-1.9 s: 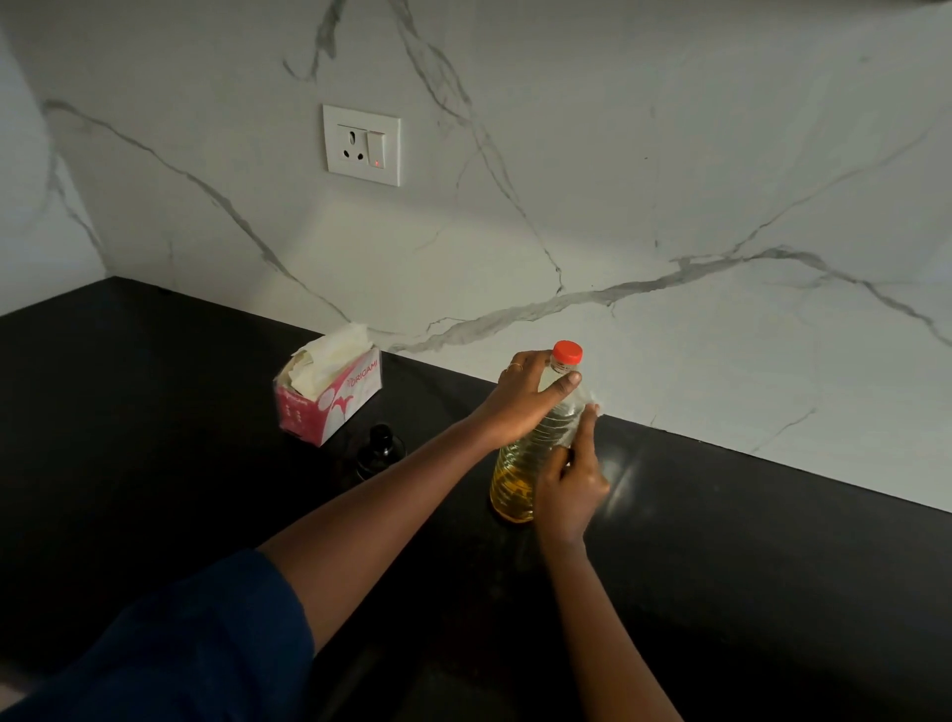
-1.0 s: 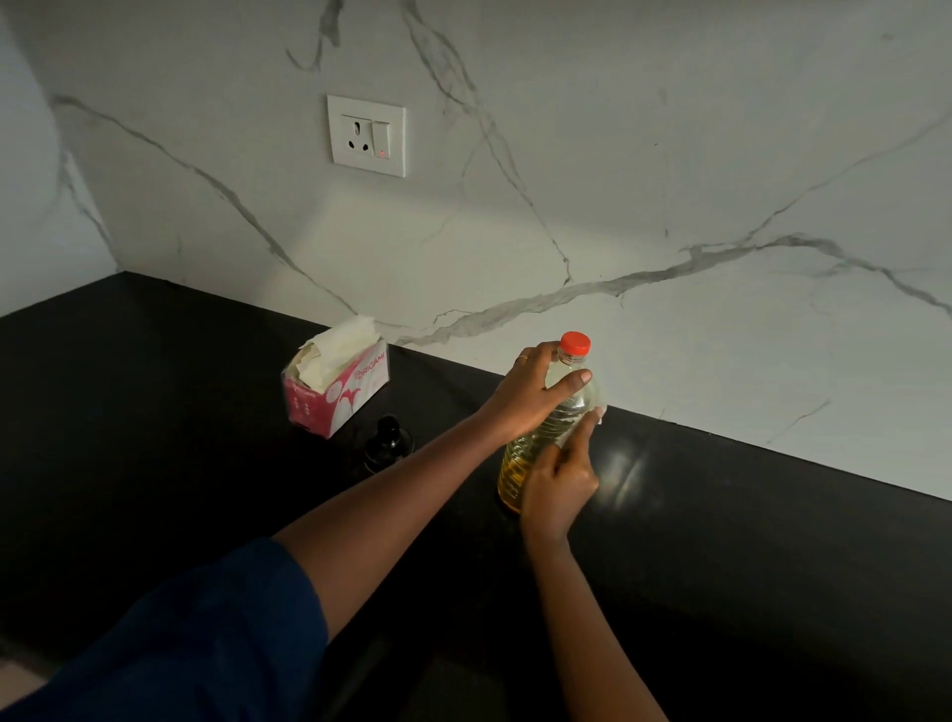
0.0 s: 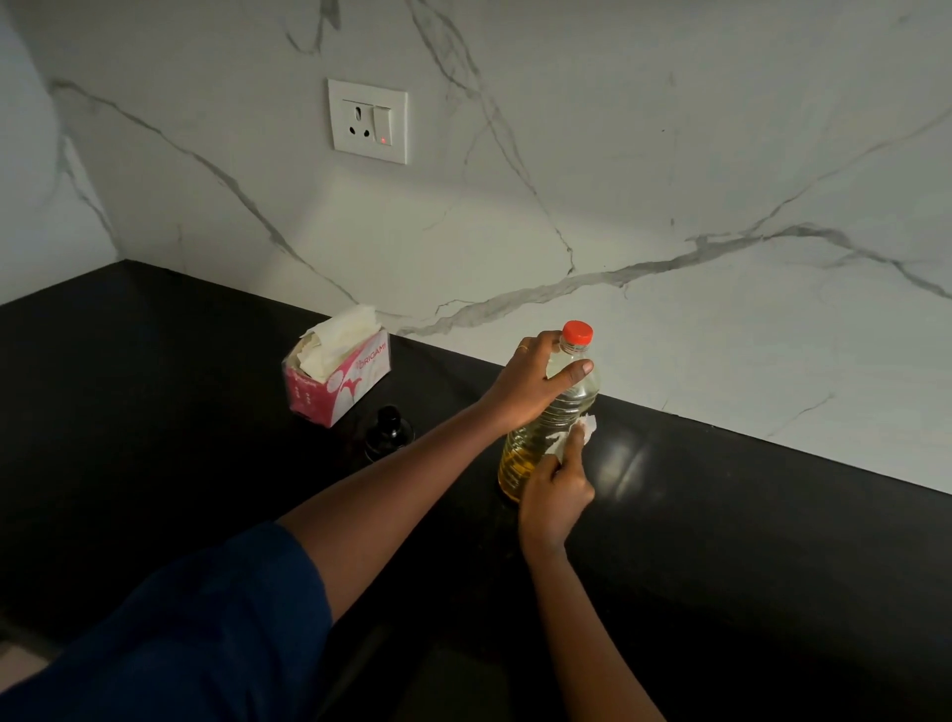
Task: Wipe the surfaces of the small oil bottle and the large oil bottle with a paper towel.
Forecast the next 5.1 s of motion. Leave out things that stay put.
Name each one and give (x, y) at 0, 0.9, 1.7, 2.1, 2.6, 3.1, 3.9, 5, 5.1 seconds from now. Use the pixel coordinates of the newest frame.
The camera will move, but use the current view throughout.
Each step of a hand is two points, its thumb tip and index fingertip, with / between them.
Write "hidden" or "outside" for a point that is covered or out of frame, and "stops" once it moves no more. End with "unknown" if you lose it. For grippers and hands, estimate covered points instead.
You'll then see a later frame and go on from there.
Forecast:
large clear oil bottle with red cap: (549, 415) (550, 417) (549, 417) (549, 416) (549, 415) (544, 413) (537, 406) stops
white paper towel: (577, 435) (574, 440) (569, 452) (552, 476) (541, 491) (550, 490) (550, 464) (558, 443) (561, 432)
left hand: (585, 363)/(566, 337) (586, 364)/(567, 337) (584, 364)/(563, 335) (583, 363)/(563, 335) (585, 365)/(564, 336) (576, 361)/(553, 335) (581, 354)/(553, 332) (567, 356)/(548, 332) (566, 355)/(547, 331)
right hand: (559, 458)/(583, 424) (573, 466)/(609, 438) (570, 472)/(582, 439) (565, 487)/(563, 463) (563, 491)/(559, 465) (562, 494)/(550, 466) (561, 473)/(570, 453) (546, 456)/(546, 440) (546, 446)/(551, 428)

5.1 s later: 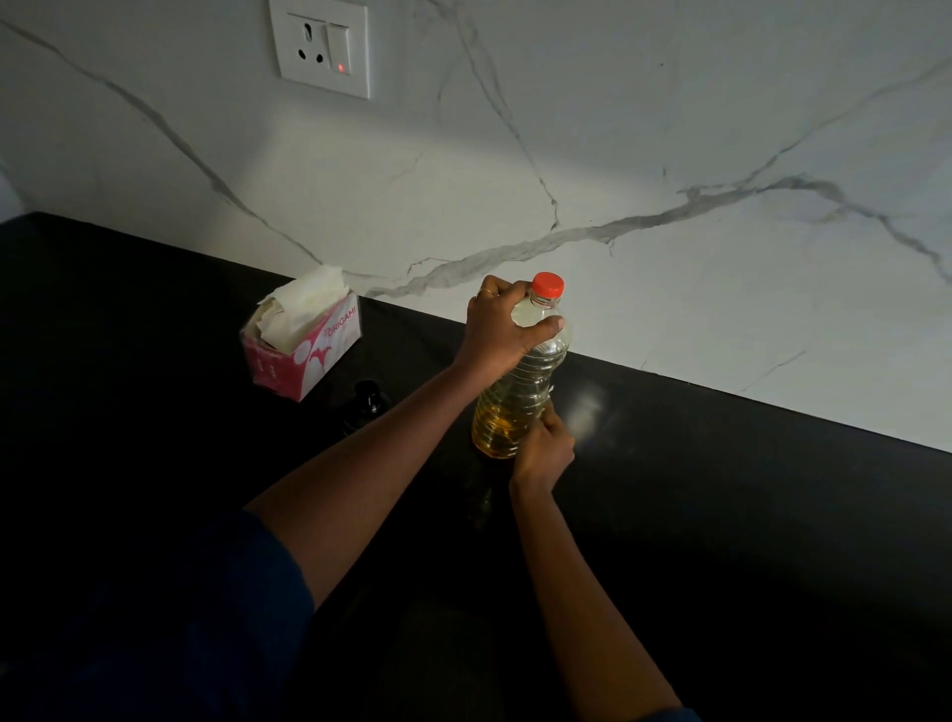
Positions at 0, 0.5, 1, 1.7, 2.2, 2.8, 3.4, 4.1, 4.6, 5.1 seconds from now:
white paper towel: (547, 399) (545, 402) (535, 427) (530, 423) (534, 410) (534, 385) (544, 371) (537, 351) (555, 335) (563, 325)
left hand: (557, 320)/(535, 294) (556, 321)/(533, 294) (554, 322)/(531, 292) (554, 325)/(530, 295) (555, 323)/(533, 294) (558, 321)/(535, 292) (557, 322)/(535, 296) (564, 314)/(536, 299) (554, 316)/(534, 285) (546, 304)/(530, 279)
right hand: (533, 414)/(537, 395) (544, 415)/(554, 397) (540, 425)/(546, 415) (529, 433)/(517, 426) (539, 420)/(542, 396) (541, 389)/(559, 361) (557, 373)/(569, 349) (550, 346)/(567, 319) (572, 342)/(574, 321) (564, 331)/(550, 311)

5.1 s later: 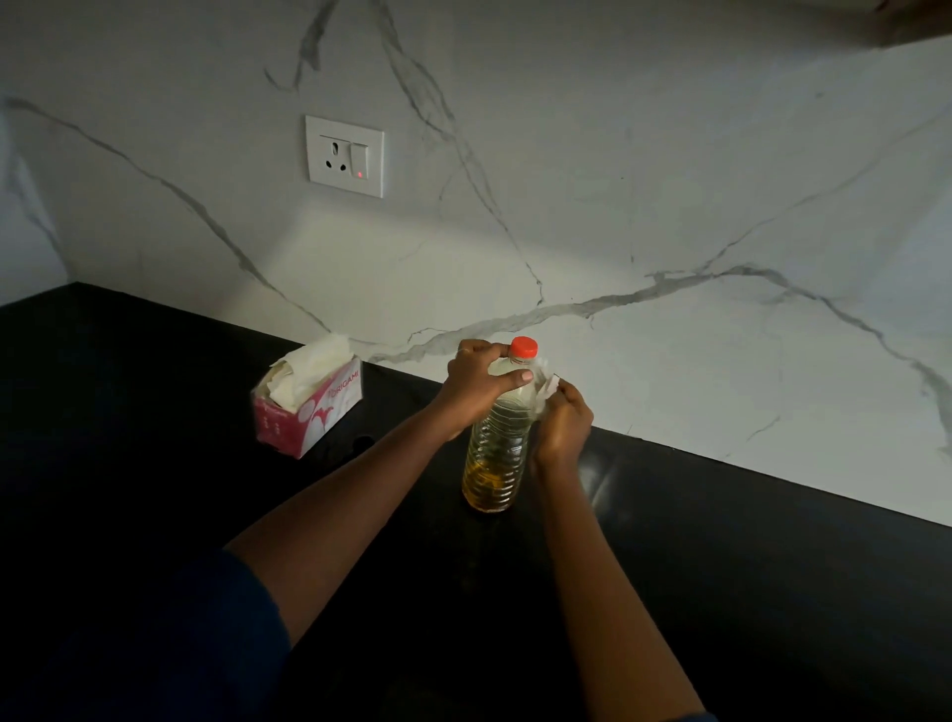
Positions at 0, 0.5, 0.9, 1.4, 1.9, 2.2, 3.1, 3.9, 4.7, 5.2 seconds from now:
white paper towel: (544, 389) (545, 384) (537, 406) (537, 416) (523, 437) (527, 429) (515, 461) (525, 471) (515, 487) (521, 473)
left hand: (528, 369)/(514, 348) (502, 367)/(513, 347) (552, 379)/(519, 358) (543, 374)/(514, 358) stops
right hand: (546, 394)/(532, 376) (553, 389)/(535, 381) (558, 406)/(540, 399) (552, 423)/(535, 416) (540, 437)/(526, 431) (536, 421)/(532, 405) (533, 460)/(538, 446) (534, 475)/(520, 461) (533, 485)/(527, 470) (527, 482)/(514, 464)

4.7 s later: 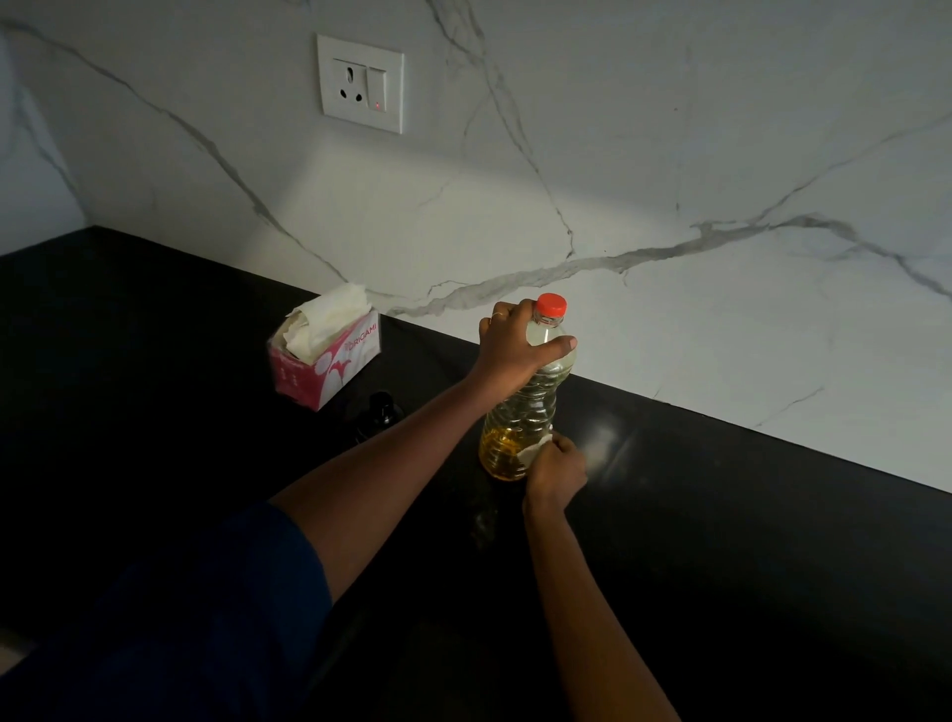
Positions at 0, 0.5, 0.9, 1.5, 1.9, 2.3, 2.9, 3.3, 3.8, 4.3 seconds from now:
white paper towel: (535, 448) (542, 434) (531, 424) (532, 416) (528, 422) (530, 445) (537, 424) (538, 437) (533, 429) (529, 424)
left hand: (570, 339)/(540, 308) (568, 338)/(533, 312) (554, 334)/(537, 315) (568, 336)/(542, 313) (554, 327)/(535, 305) (551, 328)/(537, 311) (555, 337)/(545, 320) stops
right hand: (554, 448)/(548, 432) (548, 443)/(535, 425) (540, 428)/(522, 426) (542, 421)/(524, 420) (533, 423)/(518, 429) (539, 439)/(519, 435) (544, 425)/(526, 426) (553, 436)/(539, 419) (551, 432)/(552, 407) (548, 422)/(558, 399)

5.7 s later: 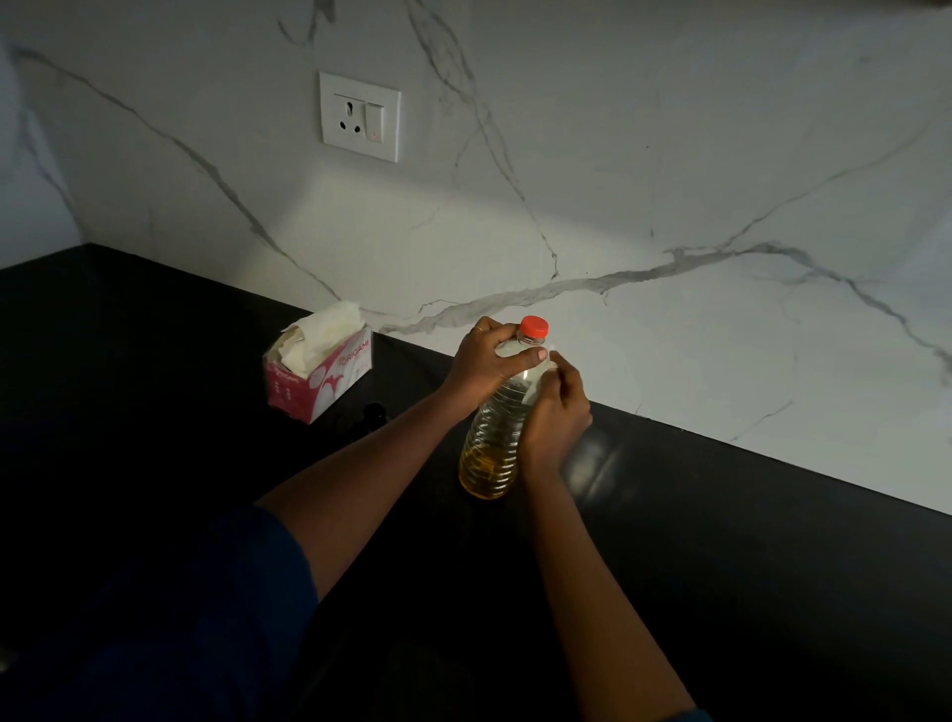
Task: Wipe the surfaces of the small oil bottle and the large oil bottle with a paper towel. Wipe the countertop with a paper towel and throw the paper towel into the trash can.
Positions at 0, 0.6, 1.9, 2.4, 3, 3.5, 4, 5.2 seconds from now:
large clear oil bottle with red cap: (507, 412) (506, 411) (507, 413) (499, 411) (501, 410) (506, 412) (469, 332) (404, 265)
white paper towel: (540, 377) (539, 369) (550, 387) (543, 378) (542, 382) (556, 448) (477, 466) (441, 384)
left hand: (543, 351)/(532, 335) (542, 350)/(534, 335) (543, 350)/(532, 332) (532, 348)/(526, 333) (545, 356)/(514, 329) (558, 402)/(520, 329) (500, 325)/(461, 254) (426, 253)/(394, 193)
right hand: (560, 373)/(557, 354) (554, 367)/(550, 350) (567, 383)/(545, 376) (554, 376)/(529, 378) (556, 376)/(532, 379) (578, 446)/(570, 432) (446, 475)/(461, 452) (410, 392)/(415, 377)

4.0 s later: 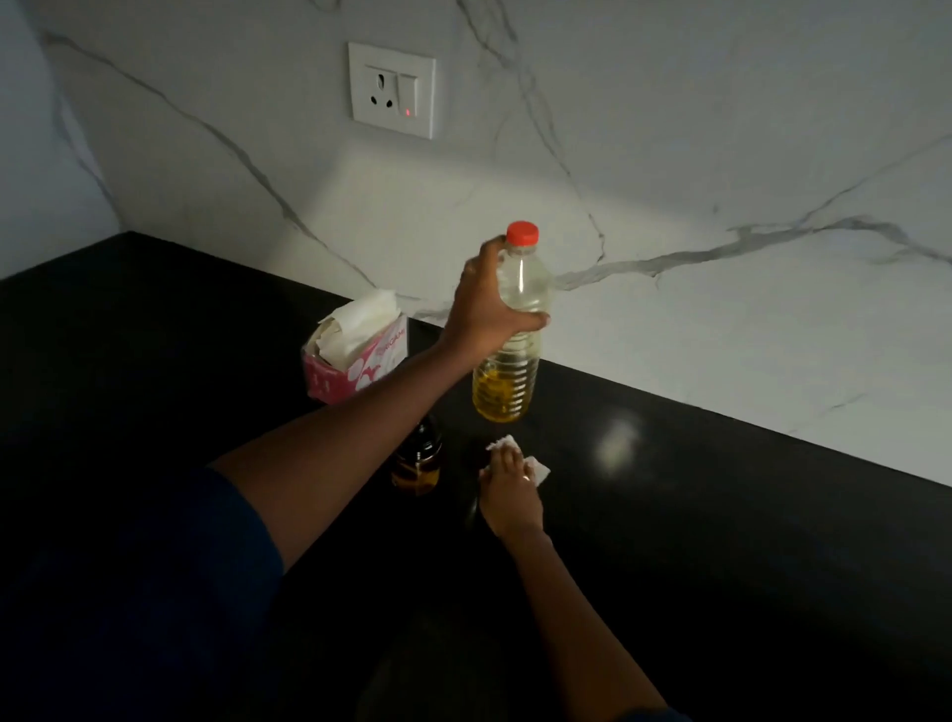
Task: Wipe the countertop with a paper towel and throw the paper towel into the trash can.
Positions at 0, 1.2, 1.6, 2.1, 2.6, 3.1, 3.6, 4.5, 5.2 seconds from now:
large clear oil bottle with red cap: (513, 325) (441, 250) (487, 287) (513, 318) stops
white paper towel: (519, 460) (478, 371) (662, 443) (604, 443) (557, 450) (540, 442) (445, 399) (627, 491) (362, 451)
small oil bottle with black top: (416, 457) (416, 457) (416, 457) (416, 457) (416, 457) (416, 457) (382, 432) (347, 409) (265, 429)
left hand: (548, 318)/(505, 241) (465, 238)/(430, 173) (512, 276)/(482, 211) (540, 309)/(515, 248) (541, 320)/(514, 239) (408, 401)/(407, 383) (410, 470)/(388, 412) (384, 440)/(353, 385) (305, 456)/(274, 398)
right hand: (488, 469)/(501, 444) (446, 380)/(451, 363) (632, 437)/(658, 431) (570, 439)/(601, 425) (536, 463)/(550, 431) (506, 448)/(532, 426) (421, 417)/(433, 388) (591, 484)/(626, 471) (337, 470)/(345, 431)

